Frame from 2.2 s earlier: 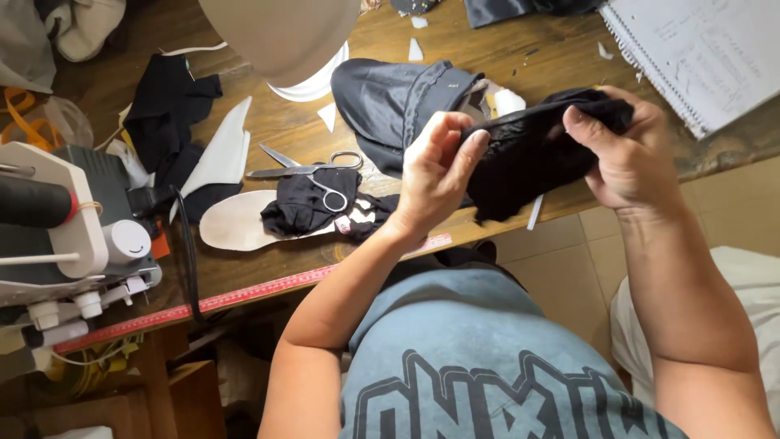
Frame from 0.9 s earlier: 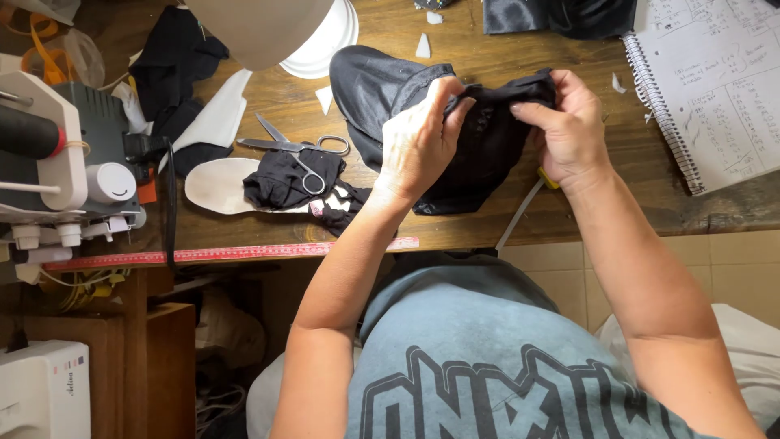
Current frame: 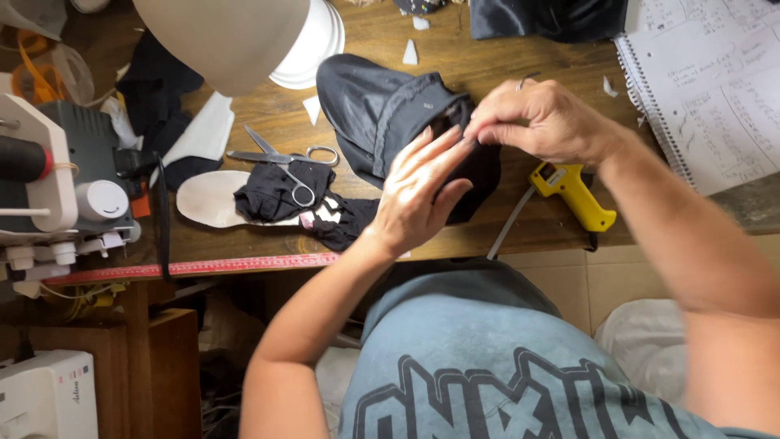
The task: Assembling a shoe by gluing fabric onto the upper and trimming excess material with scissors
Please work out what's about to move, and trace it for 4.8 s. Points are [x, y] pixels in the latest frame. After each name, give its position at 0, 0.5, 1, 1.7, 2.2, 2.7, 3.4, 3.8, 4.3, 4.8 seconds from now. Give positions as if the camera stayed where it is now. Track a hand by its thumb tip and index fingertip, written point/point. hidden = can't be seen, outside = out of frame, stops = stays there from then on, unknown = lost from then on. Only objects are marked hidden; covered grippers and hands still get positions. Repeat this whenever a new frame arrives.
shoe covered in black satin: [396, 122] [394, 125] [409, 115] [425, 114] [424, 121] [442, 121] stops
black fabric strip: [475, 149] [473, 162] [482, 159] [493, 142] [476, 174] [472, 198] [469, 192] [451, 194] [450, 202] [437, 204]
left hand: [467, 183]/[468, 144] [478, 171]/[459, 176] [479, 172]/[468, 168] [508, 192]/[474, 144] [500, 188]/[480, 162] [485, 198]/[463, 186] [463, 200]/[457, 193] [440, 201]/[461, 183] [435, 211]/[452, 192] [435, 225]/[438, 191]
right hand: [479, 138]/[469, 134] [488, 169]/[466, 157] [505, 147]/[473, 146] [509, 98]/[503, 78] [458, 127]/[467, 107] [472, 194]/[469, 170] [479, 201]/[464, 178] [448, 209]/[468, 194] [452, 213]/[471, 194] [438, 213]/[463, 192]

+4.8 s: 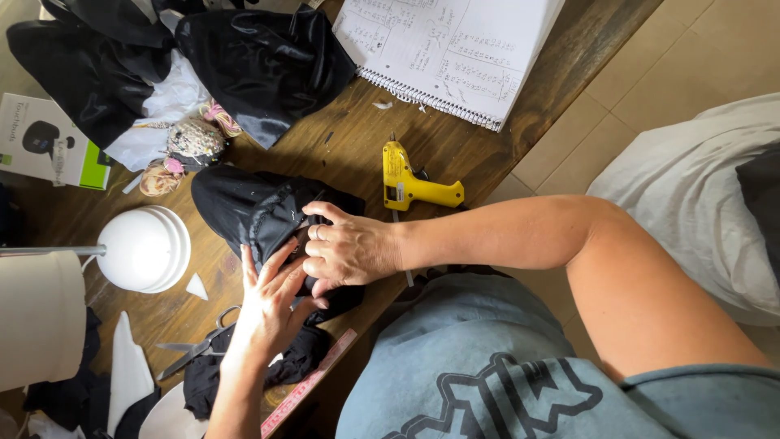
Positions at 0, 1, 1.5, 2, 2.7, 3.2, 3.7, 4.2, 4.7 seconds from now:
shoe covered in black satin: [271, 222] [272, 220] [268, 224] [268, 221] [276, 227] [267, 225] [269, 233] [312, 301] [287, 417]
black fabric strip: [311, 287] [310, 274] hidden hidden [332, 258] [336, 234] [321, 212] [256, 272] [217, 343]
left hand: [328, 301]/[312, 272] [310, 286]/[306, 264] [325, 284]/[319, 272] [328, 282]/[323, 273] [345, 276]/[333, 250] [341, 251]/[340, 246] [357, 246]/[317, 234] [283, 323]/[271, 292] outside/[201, 361]
right hand: [308, 298]/[320, 264] [317, 281]/[303, 262] [314, 272]/[302, 253] [316, 272]/[323, 255] [331, 250]/[317, 257] [342, 222]/[322, 223] [338, 203]/[321, 191] [230, 225]/[238, 219] [232, 294]/[253, 293]

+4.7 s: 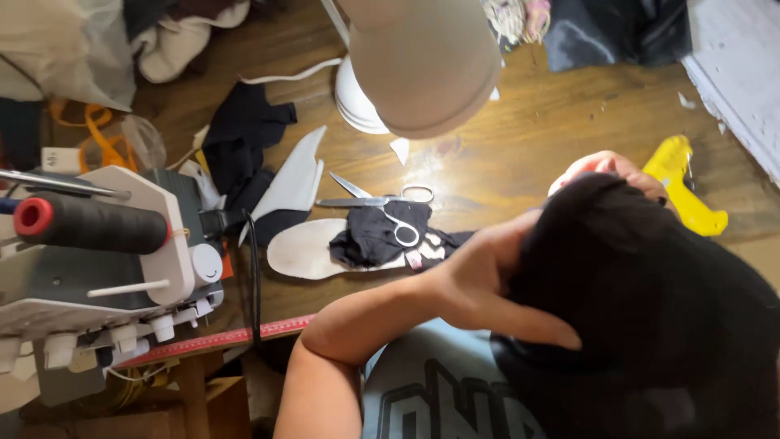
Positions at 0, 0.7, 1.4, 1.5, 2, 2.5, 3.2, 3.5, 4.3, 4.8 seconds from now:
shoe covered in black satin: [652, 323] [582, 346] [517, 312] [521, 310] [540, 332] [548, 335] [524, 284] [522, 276] [511, 290] [498, 302]
black fabric strip: [579, 213] [518, 311] [479, 310] [484, 306] [506, 316] [532, 296] [518, 227] [520, 221] [505, 235] [494, 243]
yellow hot glue gun: [676, 180] [676, 180] [676, 180] [676, 180] [676, 180] [676, 180] [676, 180] [676, 180] [710, 221] [627, 271]
left hand: [560, 343]/[600, 219] [543, 381]/[518, 338] [486, 336]/[510, 337] [494, 326]/[513, 334] [490, 312]/[484, 342] [522, 264]/[540, 261] [514, 242]/[503, 226] [503, 230]/[499, 229] [481, 256]/[481, 253] [479, 286]/[470, 255]
right hand: [616, 179]/[579, 193] [585, 264]/[582, 264] [550, 309]/[537, 307] [548, 307]/[537, 301] [545, 346]/[539, 323] [572, 303]/[559, 302] [544, 221]/[547, 221] [595, 193]/[600, 186] [731, 296]/[689, 233] [622, 317]/[632, 290]

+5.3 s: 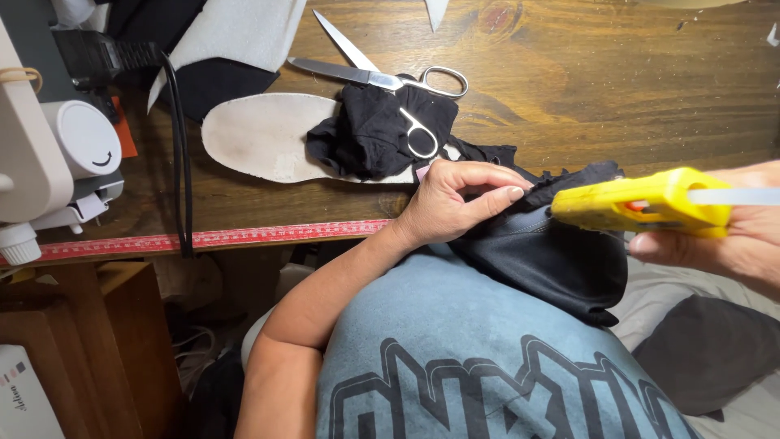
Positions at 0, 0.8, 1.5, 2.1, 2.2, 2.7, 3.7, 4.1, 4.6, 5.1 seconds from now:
shoe covered in black satin: [555, 259] [560, 262] [564, 262] [582, 265] [586, 265] [596, 267] [588, 268] [630, 270] [618, 269] [586, 264]
black fabric strip: [563, 183] [575, 190] [575, 194] [592, 193] [591, 195] [590, 191] [573, 191] [625, 198] [623, 205] [584, 207]
yellow hot glue gun: [646, 204] [693, 216] [719, 234] [689, 242] [682, 241] [687, 240] [645, 232] [666, 127] [668, 135] [668, 135]
left hand: [518, 196]/[526, 190] [525, 204]/[529, 205] [521, 208]/[524, 208] [534, 197]/[541, 190] [547, 194]/[553, 180] [571, 279]/[590, 179] [540, 285]/[572, 181] [601, 323]/[640, 216] [573, 302]/[584, 207] [553, 289]/[545, 227]
right hand: [635, 253]/[619, 193] [676, 265]/[669, 205] [698, 262]/[685, 248] [698, 258]/[648, 256] [692, 259]/[639, 246] [698, 270]/[622, 229] [629, 250]/[612, 241] [644, 157]/[721, 116] [660, 180]/[684, 140] [642, 243]/[626, 234]

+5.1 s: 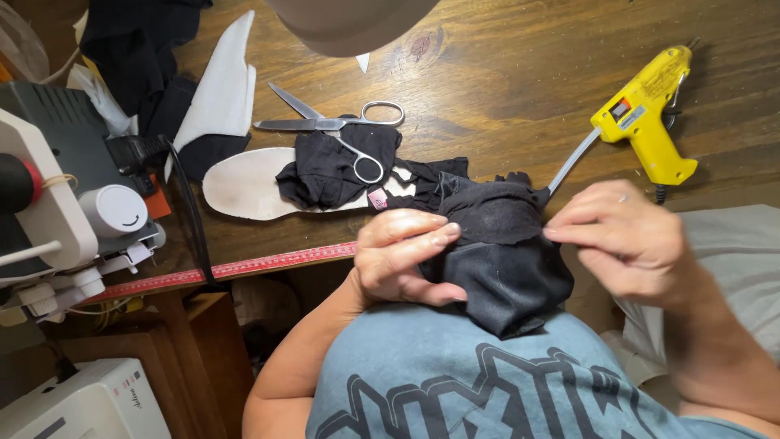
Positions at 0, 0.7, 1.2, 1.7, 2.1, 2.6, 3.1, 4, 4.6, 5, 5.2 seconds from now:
shoe covered in black satin: [502, 271] [506, 267] [510, 270] [500, 272] [510, 283] [509, 290] [501, 327] [449, 291] [465, 240] [475, 247] [471, 214]
black fabric strip: [494, 213] [503, 214] [501, 221] [460, 214] [485, 224] [490, 231] [507, 273] [436, 207] [456, 151] [472, 129] [472, 89]
left hand: [461, 297]/[442, 238] [477, 180]/[493, 214] [472, 236]/[484, 236] [432, 242]/[426, 241] [442, 253]/[446, 252] [442, 259]/[451, 251] [463, 277]/[487, 267] [409, 259]/[422, 170] [413, 197]/[407, 152] [447, 177]/[439, 114] [430, 132]/[458, 85]
right hand: [576, 242]/[555, 235] [531, 140]/[461, 149] [522, 235]/[498, 220] [467, 208]/[468, 214] [525, 241]/[490, 227] [539, 264]/[512, 246] [542, 331]/[517, 296] [415, 280]/[449, 218] [439, 293]/[437, 278] [490, 147]/[504, 121] [490, 110]/[503, 75]

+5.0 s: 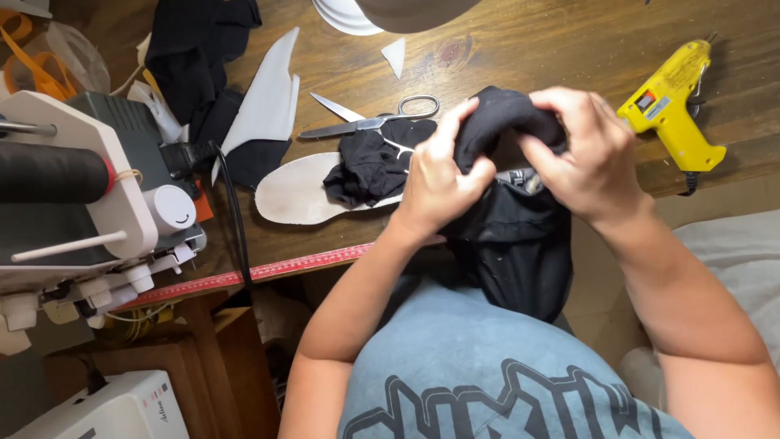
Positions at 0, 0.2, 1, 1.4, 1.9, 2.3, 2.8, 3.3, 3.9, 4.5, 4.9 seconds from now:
shoe covered in black satin: [512, 226] [504, 198] [520, 258] [518, 268] [508, 266] [515, 268] [511, 266] [519, 267] [511, 264] [515, 260] [508, 252]
black fabric strip: [506, 112] [503, 78] [511, 141] [498, 150] [498, 151] [486, 150] [486, 156] [477, 164] [475, 155] [497, 150] [494, 144]
left hand: [481, 162]/[472, 102] [464, 121]/[488, 77] [493, 163]/[482, 153] [489, 166]/[469, 164] [493, 173]/[456, 120] [478, 179]/[474, 164] [482, 224]/[464, 199] [496, 236]/[468, 195] [493, 202]/[439, 145] [448, 132]/[451, 130] [458, 149]/[434, 105]
right hand: [524, 128]/[539, 100] [520, 97]/[533, 63] [511, 172]/[528, 142] [508, 171]/[529, 153] [507, 169]/[501, 100] [495, 146]/[511, 144] [504, 194]/[539, 172] [487, 206]/[484, 185] [496, 139]/[497, 133] [502, 112]/[504, 106] [645, 141]/[685, 138]

